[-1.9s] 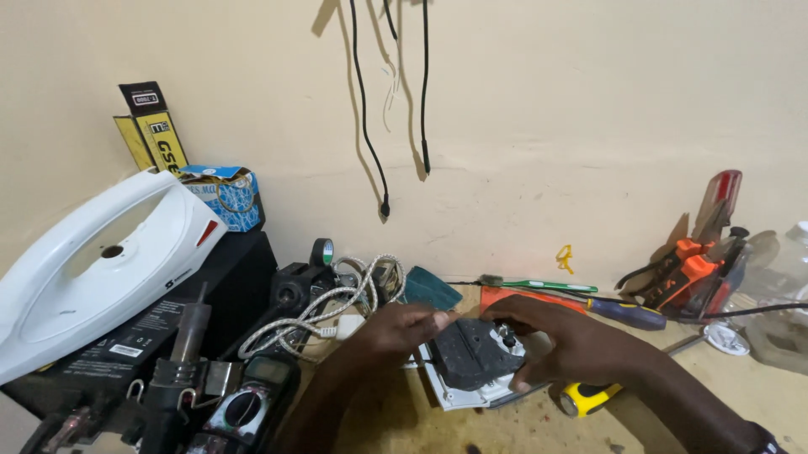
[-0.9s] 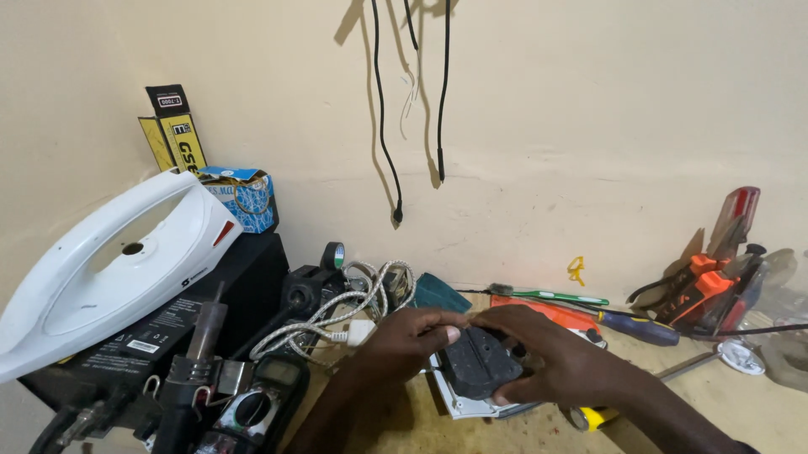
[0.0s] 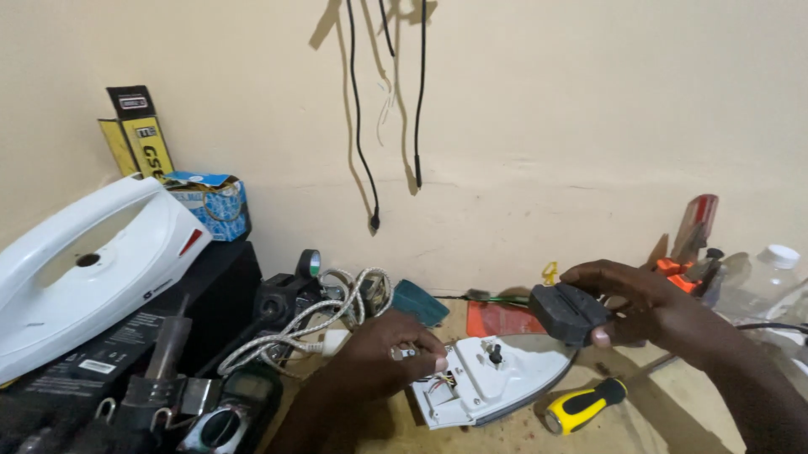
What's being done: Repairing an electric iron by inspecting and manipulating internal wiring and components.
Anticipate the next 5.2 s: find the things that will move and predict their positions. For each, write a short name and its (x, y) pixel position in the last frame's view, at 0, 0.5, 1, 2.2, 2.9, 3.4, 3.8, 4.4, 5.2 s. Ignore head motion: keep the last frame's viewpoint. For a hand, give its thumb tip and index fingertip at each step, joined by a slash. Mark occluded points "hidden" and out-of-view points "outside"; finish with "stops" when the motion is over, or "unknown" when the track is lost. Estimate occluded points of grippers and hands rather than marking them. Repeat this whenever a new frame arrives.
black plastic block: (568, 314) (693, 404) (686, 399) stops
white iron base with exposed wiring: (490, 380) (490, 380) (490, 380) (458, 384) (470, 394) (475, 406) (476, 402) stops
left hand: (440, 363)/(443, 359) (426, 375)/(447, 377) (452, 364)/(461, 354) (444, 361)/(441, 359) (456, 350)/(449, 359) (454, 351)/(449, 361) (450, 356)/(442, 362) (459, 362)/(446, 368) (464, 354)/(441, 372)
right hand: (590, 335)/(567, 283) (749, 432)/(672, 373) (696, 381)/(642, 343) (472, 322)/(478, 341) (466, 355)/(466, 359) (445, 373)/(465, 371) (450, 365)/(460, 370) (456, 355)/(463, 373) (458, 356)/(479, 360)

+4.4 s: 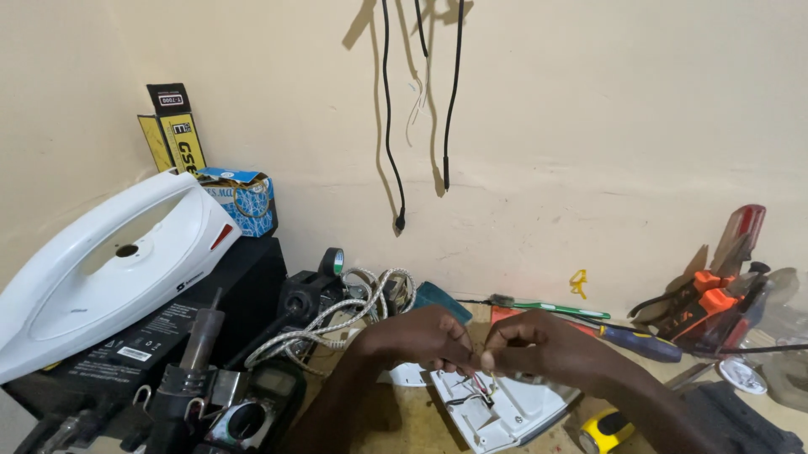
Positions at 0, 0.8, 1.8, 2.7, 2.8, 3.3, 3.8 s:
white braided power cord with plug: (338, 319) (337, 317) (322, 326) (318, 330) (320, 329) (327, 325) (335, 320)
left hand: (485, 366)/(471, 371) (490, 357)/(466, 375) (453, 268)/(454, 296) (432, 260)/(439, 267) (437, 265)/(443, 271) (453, 299)/(457, 303) (457, 290)/(458, 311)
right hand: (482, 358)/(489, 377) (482, 360)/(505, 365) (487, 322)/(503, 352) (435, 325)/(440, 324) (433, 324)/(437, 319) (495, 280)/(487, 284) (460, 307)/(456, 305)

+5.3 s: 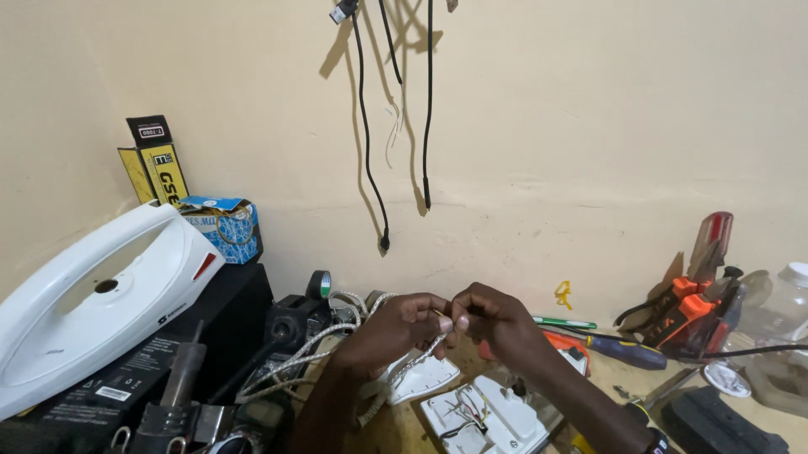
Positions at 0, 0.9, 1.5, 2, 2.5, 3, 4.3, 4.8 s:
left hand: (452, 323)/(458, 326) (449, 310)/(447, 316) (453, 323)/(452, 319) (439, 310)/(436, 303) (444, 309)/(437, 302) (440, 306)/(434, 300) (435, 301)/(430, 297) (434, 300)/(430, 297)
right hand: (458, 320)/(458, 325) (458, 313)/(456, 313) (472, 319)/(469, 332) (456, 316)/(448, 312) (463, 316)/(457, 329) (446, 315)/(454, 319) (453, 315)/(449, 295) (462, 309)/(457, 331)

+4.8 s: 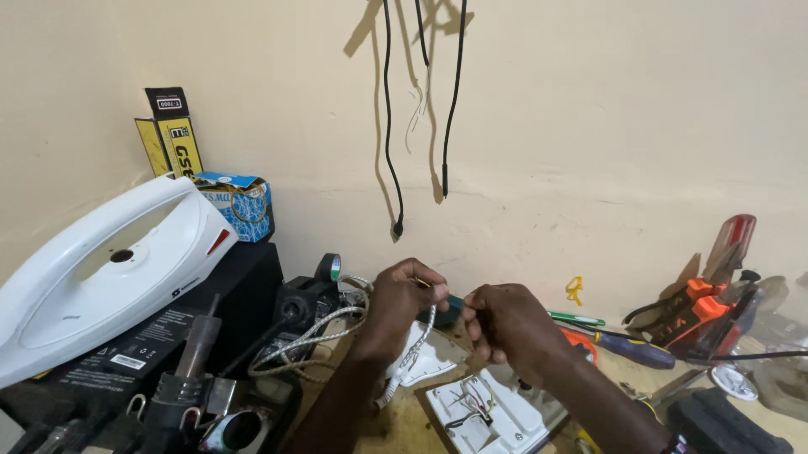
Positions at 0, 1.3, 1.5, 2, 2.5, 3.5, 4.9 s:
white iron base with exposed wiring: (499, 411) (506, 405) (507, 401) (518, 385) stops
left hand: (445, 289)/(442, 285) (465, 332)/(470, 338) (465, 327)/(465, 341) (443, 305)/(446, 313) (459, 304)/(460, 312) (469, 329)/(474, 332) (477, 336)/(475, 341)
right hand: (475, 299)/(469, 320) (479, 345)/(479, 355) (488, 341)/(483, 345) (487, 340)/(482, 345) (478, 337)/(464, 329) (479, 332)/(471, 328) (479, 333)/(476, 328)

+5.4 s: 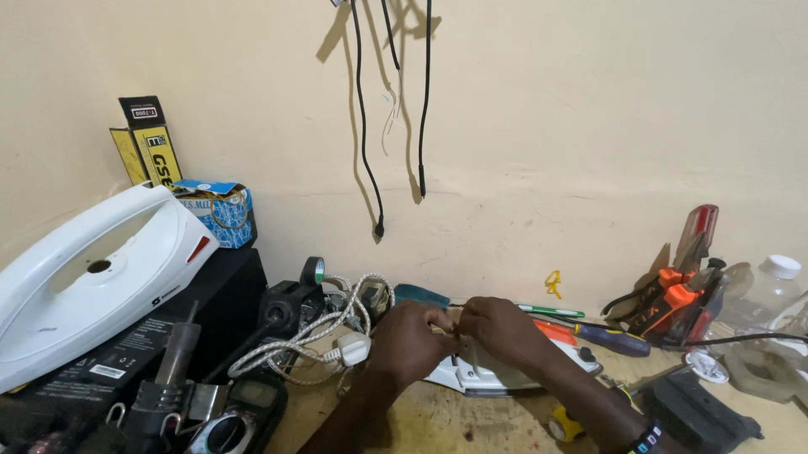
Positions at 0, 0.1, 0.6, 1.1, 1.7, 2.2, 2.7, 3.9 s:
left hand: (458, 343)/(454, 337) (467, 337)/(457, 340) (460, 330)/(457, 334) (458, 334)/(461, 339) (460, 338)/(462, 339) (469, 328)/(461, 337) (460, 337)/(464, 338) (464, 345)/(462, 341)
right hand: (468, 323)/(472, 334) (471, 326)/(470, 338) (481, 323)/(475, 330) (480, 312)/(467, 314) (464, 330)/(450, 330) (489, 329)/(472, 336) (460, 334)/(447, 322) (470, 337)/(479, 337)

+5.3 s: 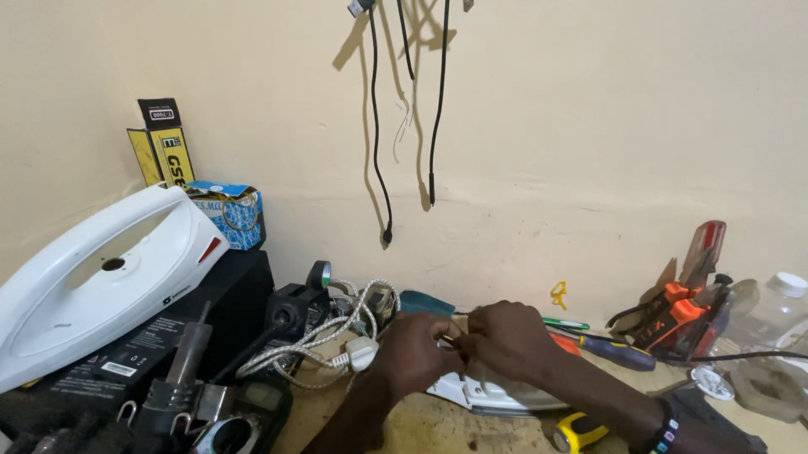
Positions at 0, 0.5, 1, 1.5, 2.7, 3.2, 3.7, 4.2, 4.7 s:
white iron base with exposed wiring: (502, 391) (507, 388) (509, 392) (508, 391) (510, 386) (508, 392) (510, 394) (506, 385) (521, 380)
right hand: (464, 341)/(485, 347) (484, 338)/(473, 338) (485, 343)/(486, 345) (484, 337)/(481, 338) (498, 327)/(481, 350) (470, 339)/(469, 340) (474, 345)/(476, 349) (483, 336)/(490, 342) (661, 350)/(657, 350)

